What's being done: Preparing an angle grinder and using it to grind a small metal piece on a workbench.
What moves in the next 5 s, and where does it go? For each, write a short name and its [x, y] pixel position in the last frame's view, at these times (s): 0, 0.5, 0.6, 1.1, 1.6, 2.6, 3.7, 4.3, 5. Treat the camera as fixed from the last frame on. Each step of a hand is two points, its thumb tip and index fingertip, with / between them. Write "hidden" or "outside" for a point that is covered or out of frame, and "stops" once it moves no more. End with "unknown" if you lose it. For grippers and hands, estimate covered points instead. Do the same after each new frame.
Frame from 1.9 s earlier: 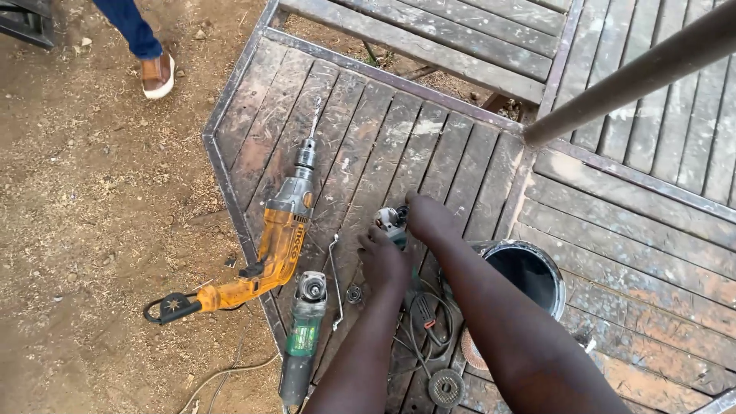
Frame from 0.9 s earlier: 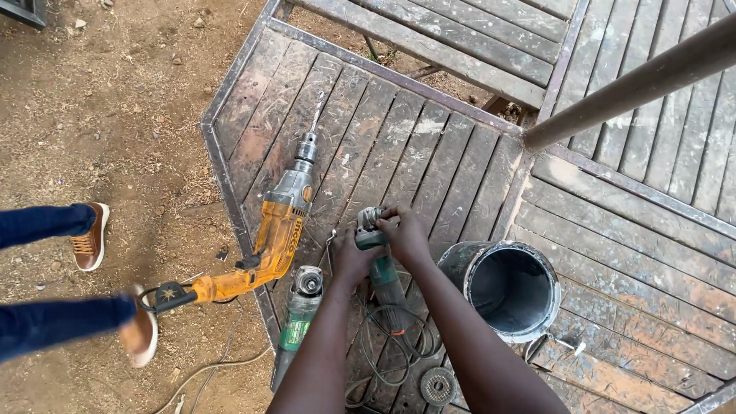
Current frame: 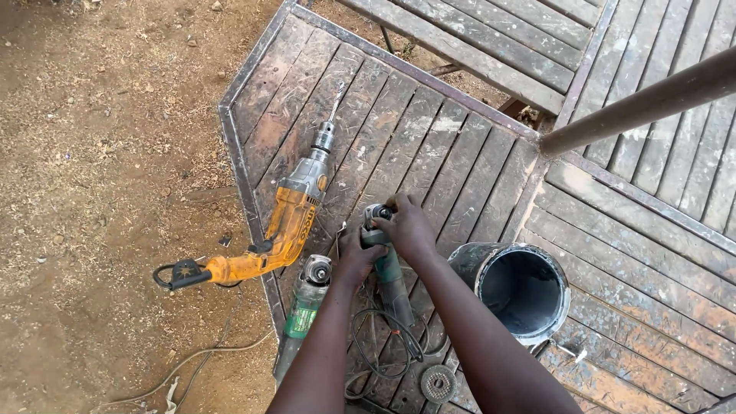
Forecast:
teal angle grinder with orange switch: [389, 271] [388, 278] [386, 278] [387, 276] [389, 278] [388, 279] [389, 277] [416, 241] [400, 256]
round metal flange nut: [383, 213] [410, 229] [415, 232] [387, 218] [362, 218] [359, 223] [363, 219] [391, 202] [362, 220]
left hand: [384, 244]/[364, 228] [392, 243]/[350, 232] [388, 244]/[347, 232] [384, 242]/[346, 231] [383, 243]/[344, 232] [376, 250]/[346, 232] [384, 245]/[345, 230] [420, 229]/[387, 219] [320, 321]/[307, 307]
right hand: [374, 222]/[388, 206] [392, 208]/[406, 208] [412, 218]/[415, 220] [390, 224]/[389, 210] [371, 216]/[364, 204] [364, 234]/[359, 222] [371, 222]/[360, 190] [422, 253]/[419, 234] [385, 300]/[378, 294]

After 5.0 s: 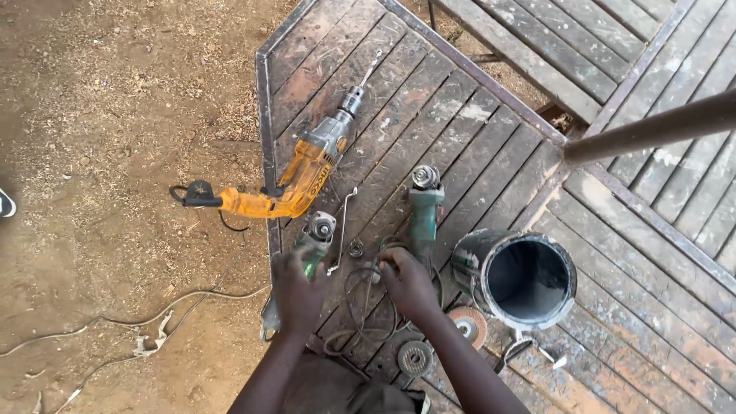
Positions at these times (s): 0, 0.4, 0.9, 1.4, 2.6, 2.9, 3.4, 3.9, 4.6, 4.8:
green and black angle grinder: [301, 268] [299, 258] [303, 293] [303, 300] stops
small gray grinding disc: [415, 358] [415, 358] [410, 362] [329, 292] [316, 277] [316, 277] [322, 269] [325, 269] [310, 277] [311, 277]
round metal flange nut: [357, 247] [357, 247] [357, 247] hidden hidden hidden [355, 248] [337, 247] hidden hidden
left hand: [318, 266]/[309, 252] [324, 267]/[287, 251] [323, 317]/[285, 289] [315, 322]/[287, 296] stops
right hand: [384, 258]/[378, 252] [421, 335]/[416, 330] [410, 370]/[425, 359] [330, 292]/[334, 277] [317, 277]/[316, 263] [316, 278]/[314, 264] [346, 248]/[347, 240] [314, 254]/[312, 251] [298, 284]/[295, 255] [308, 273]/[304, 248]

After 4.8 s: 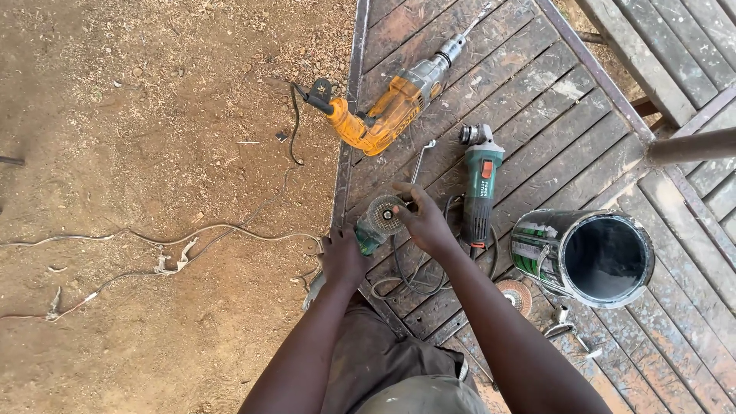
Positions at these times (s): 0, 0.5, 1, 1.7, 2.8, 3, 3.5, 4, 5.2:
green and black angle grinder: [357, 246] [357, 246] [358, 245] [358, 245] [358, 242] [356, 246] [355, 247] [357, 245] [397, 317]
small gray grinding disc: [388, 214] [387, 215] [387, 216] [388, 213] [387, 209] [385, 211] [386, 213] [387, 211] [454, 266]
round metal flange nut: hidden hidden hidden [414, 193] [388, 213] [386, 215] [387, 215] [386, 216] [451, 255]
left hand: [371, 260]/[347, 231] [374, 260]/[348, 230] [373, 259]/[345, 229] [372, 258]/[347, 233] [371, 258]/[345, 227] [372, 261]/[343, 228] [371, 260]/[343, 229] [371, 260]/[343, 229] [434, 303]/[434, 267]
right hand: [395, 205]/[393, 181] [399, 208]/[397, 188] [411, 208]/[419, 189] [404, 198]/[411, 188] [384, 231]/[378, 215] [378, 233]/[377, 216] [383, 227]/[395, 235] [382, 238]/[383, 214] [366, 353]/[358, 332]

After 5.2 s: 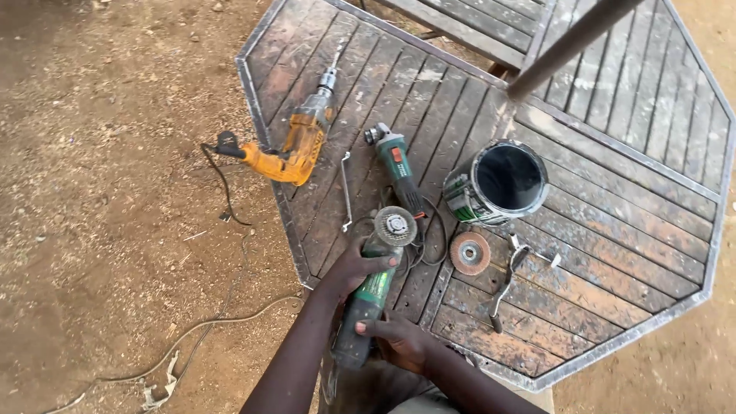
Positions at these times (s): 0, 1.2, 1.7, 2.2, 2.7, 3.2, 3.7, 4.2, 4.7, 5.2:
green and black angle grinder: [371, 289] [384, 298] [393, 296] [400, 315] [405, 302] [405, 309] [417, 307] [421, 303] [463, 261] [502, 323]
small gray grinding disc: [396, 225] [425, 232] [433, 234] hidden hidden hidden hidden hidden [518, 212] [584, 298]
round metal flange nut: [396, 224] hidden hidden hidden hidden hidden hidden hidden [519, 210] [583, 295]
left hand: [395, 262]/[386, 239] [413, 275]/[393, 235] [432, 277]/[405, 237] [434, 295]/[434, 258] [426, 274]/[443, 267] [421, 271]/[439, 272] [439, 268]/[453, 269] [435, 260]/[446, 264] [483, 222]/[489, 229] [554, 305]/[538, 295]
right hand: [356, 326]/[345, 316] [423, 245]/[402, 216] [434, 264]/[418, 228] [431, 295]/[412, 263] [408, 247]/[408, 237] [402, 252]/[401, 247] [418, 251]/[420, 245] [436, 249]/[434, 245] [508, 269]/[470, 260] [554, 332]/[521, 298]

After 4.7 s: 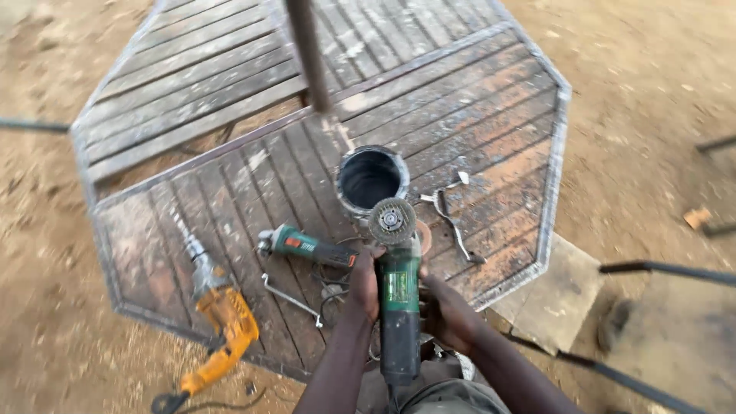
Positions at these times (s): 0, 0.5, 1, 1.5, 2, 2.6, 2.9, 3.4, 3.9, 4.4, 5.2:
green and black angle grinder: [398, 290] [460, 301] [534, 244] [580, 230] [584, 231] [577, 243] [590, 243] [551, 227] [531, 223] [540, 228] [528, 233]
small gray grinding disc: [392, 220] [483, 229] [545, 178] [579, 175] [585, 180] [573, 194] [579, 198] [518, 196] [503, 195] [510, 197] [496, 205]
round metal flange nut: [391, 219] [481, 227] [543, 175] [578, 174] [582, 179] hidden hidden hidden hidden hidden hidden
bent forked metal lever: [446, 214] [446, 214] [446, 214] [446, 214] [446, 214] [446, 212] [433, 221] [457, 222] [463, 218] [458, 226] [458, 234]
left hand: [382, 248]/[391, 246] [469, 261]/[463, 250] [530, 307]/[492, 266] [591, 276]/[554, 249] [598, 275]/[556, 249] [496, 242]/[480, 259] [465, 252]/[455, 259] [467, 240]/[471, 251] [479, 230]/[483, 241] [454, 248]/[466, 257] [458, 254]/[468, 258]
right hand: [423, 268]/[401, 283] [489, 276]/[455, 267] [560, 228]/[512, 231] [590, 212]/[558, 218] [586, 215]/[558, 223] [581, 227]/[562, 237] [589, 227]/[582, 234] [538, 243]/[553, 224] [520, 236]/[535, 215] [531, 241]/[545, 217] [522, 249]/[533, 221]

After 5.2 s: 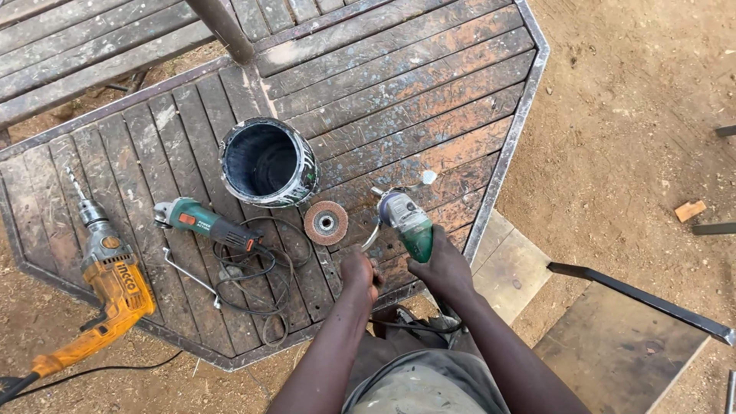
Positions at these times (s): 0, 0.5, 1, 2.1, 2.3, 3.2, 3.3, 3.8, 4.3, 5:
green and black angle grinder: [420, 244] [420, 242] [415, 244] [415, 229] [413, 226] [413, 224] [413, 226] [411, 226] [427, 234] [415, 249]
small gray grinding disc: [391, 207] [390, 207] [383, 208] [382, 194] [379, 193] [381, 190] [378, 192] [376, 194] [394, 198] [389, 213]
bent forked metal lever: [378, 222] [377, 221] [373, 220] [372, 213] [372, 212] [372, 210] [371, 212] [367, 215] [372, 209] [378, 226]
left hand: [354, 253]/[365, 257] [358, 252]/[366, 257] [361, 253]/[365, 260] [368, 252]/[369, 258] [365, 250]/[369, 258] [360, 249]/[368, 256] [359, 246]/[367, 253] [356, 244]/[361, 251] [336, 236]/[352, 248] [351, 259]/[366, 268]
right hand: [405, 263]/[432, 229] [407, 262]/[430, 227] [400, 264]/[423, 228] [406, 251]/[424, 211] [405, 247]/[422, 208] [401, 243]/[421, 204] [402, 247]/[420, 205] [403, 248]/[417, 207] [408, 247]/[439, 220] [400, 266]/[428, 237]

